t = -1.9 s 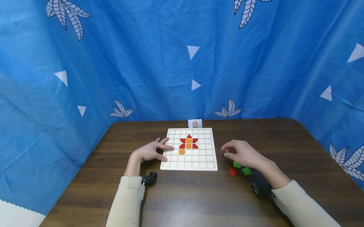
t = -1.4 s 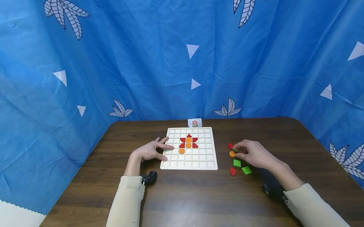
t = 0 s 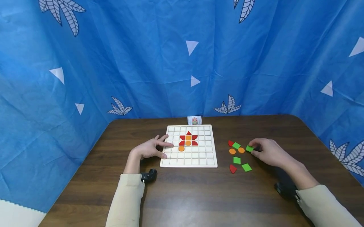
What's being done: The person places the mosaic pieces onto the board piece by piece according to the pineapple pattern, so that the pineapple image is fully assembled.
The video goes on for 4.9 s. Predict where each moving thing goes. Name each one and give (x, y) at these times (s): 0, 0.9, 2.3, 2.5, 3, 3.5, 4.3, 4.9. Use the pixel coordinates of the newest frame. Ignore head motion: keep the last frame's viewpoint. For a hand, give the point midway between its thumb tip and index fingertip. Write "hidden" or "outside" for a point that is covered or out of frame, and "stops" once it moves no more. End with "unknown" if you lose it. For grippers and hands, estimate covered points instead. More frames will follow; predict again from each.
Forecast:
green square tile: (249, 149) (212, 143) (188, 149) stops
right hand: (251, 152) (213, 146) (189, 150) (189, 150) (190, 150) (207, 150) (239, 150) (241, 153)

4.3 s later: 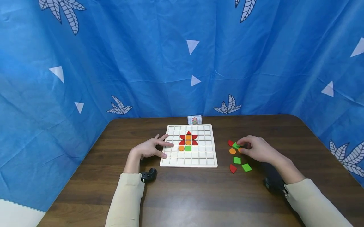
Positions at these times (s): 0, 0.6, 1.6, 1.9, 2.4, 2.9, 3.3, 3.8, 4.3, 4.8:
orange round tile: (241, 150) (243, 151) (239, 146) (232, 143) (213, 143) (197, 146) stops
right hand: (239, 149) (241, 153) (238, 147) (231, 145) (212, 145) (194, 149) (193, 150) (193, 150) (201, 152) (221, 154)

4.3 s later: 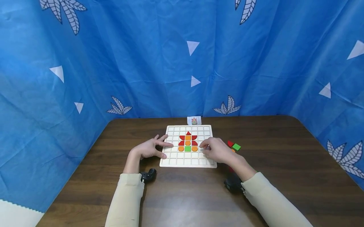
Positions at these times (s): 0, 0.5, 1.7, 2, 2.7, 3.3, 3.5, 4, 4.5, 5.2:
green square tile: (246, 167) (246, 167) (246, 167) (245, 166) (245, 166) (239, 160) (233, 155) (211, 147) (190, 149) (180, 154)
right hand: (201, 152) (221, 154) (246, 169) (247, 170) (247, 169) (242, 163) (235, 158) (213, 150) (192, 153) (181, 155)

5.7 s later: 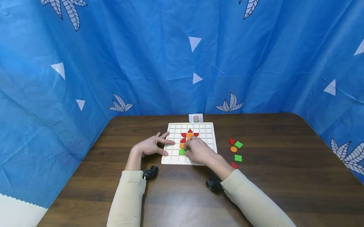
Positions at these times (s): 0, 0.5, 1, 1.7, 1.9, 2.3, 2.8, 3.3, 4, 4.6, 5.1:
orange round tile: hidden hidden hidden (236, 151) (238, 153) (241, 154) (236, 150) (214, 144) (191, 149) (189, 152) (189, 152)
right hand: (185, 153) (187, 153) (216, 149) (238, 153) (239, 156) (240, 157) (236, 151) (214, 147) (189, 153) stops

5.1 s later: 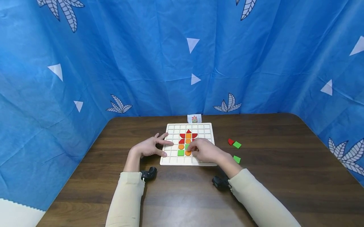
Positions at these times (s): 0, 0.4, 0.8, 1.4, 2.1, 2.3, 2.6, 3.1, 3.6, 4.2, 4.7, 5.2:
green square tile: (237, 160) (237, 160) (237, 160) (237, 160) (237, 160) (236, 160) (236, 159) (227, 153) (214, 151) (197, 152) stops
right hand: (190, 154) (200, 155) (214, 155) (231, 157) (238, 165) (239, 164) (239, 162) (231, 156) (216, 153) (200, 154) stops

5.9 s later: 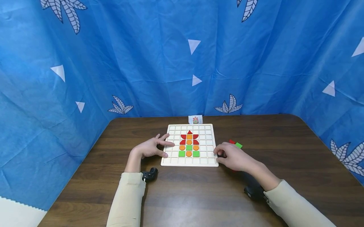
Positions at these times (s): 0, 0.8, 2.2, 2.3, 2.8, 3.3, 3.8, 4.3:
red quarter-circle tile: (234, 168) (234, 168) (231, 166) (229, 164) (219, 153) (201, 153) (187, 157) (182, 159)
right hand: (216, 159) (234, 170) (234, 171) (233, 169) (221, 158) (203, 157) (188, 161) (182, 163)

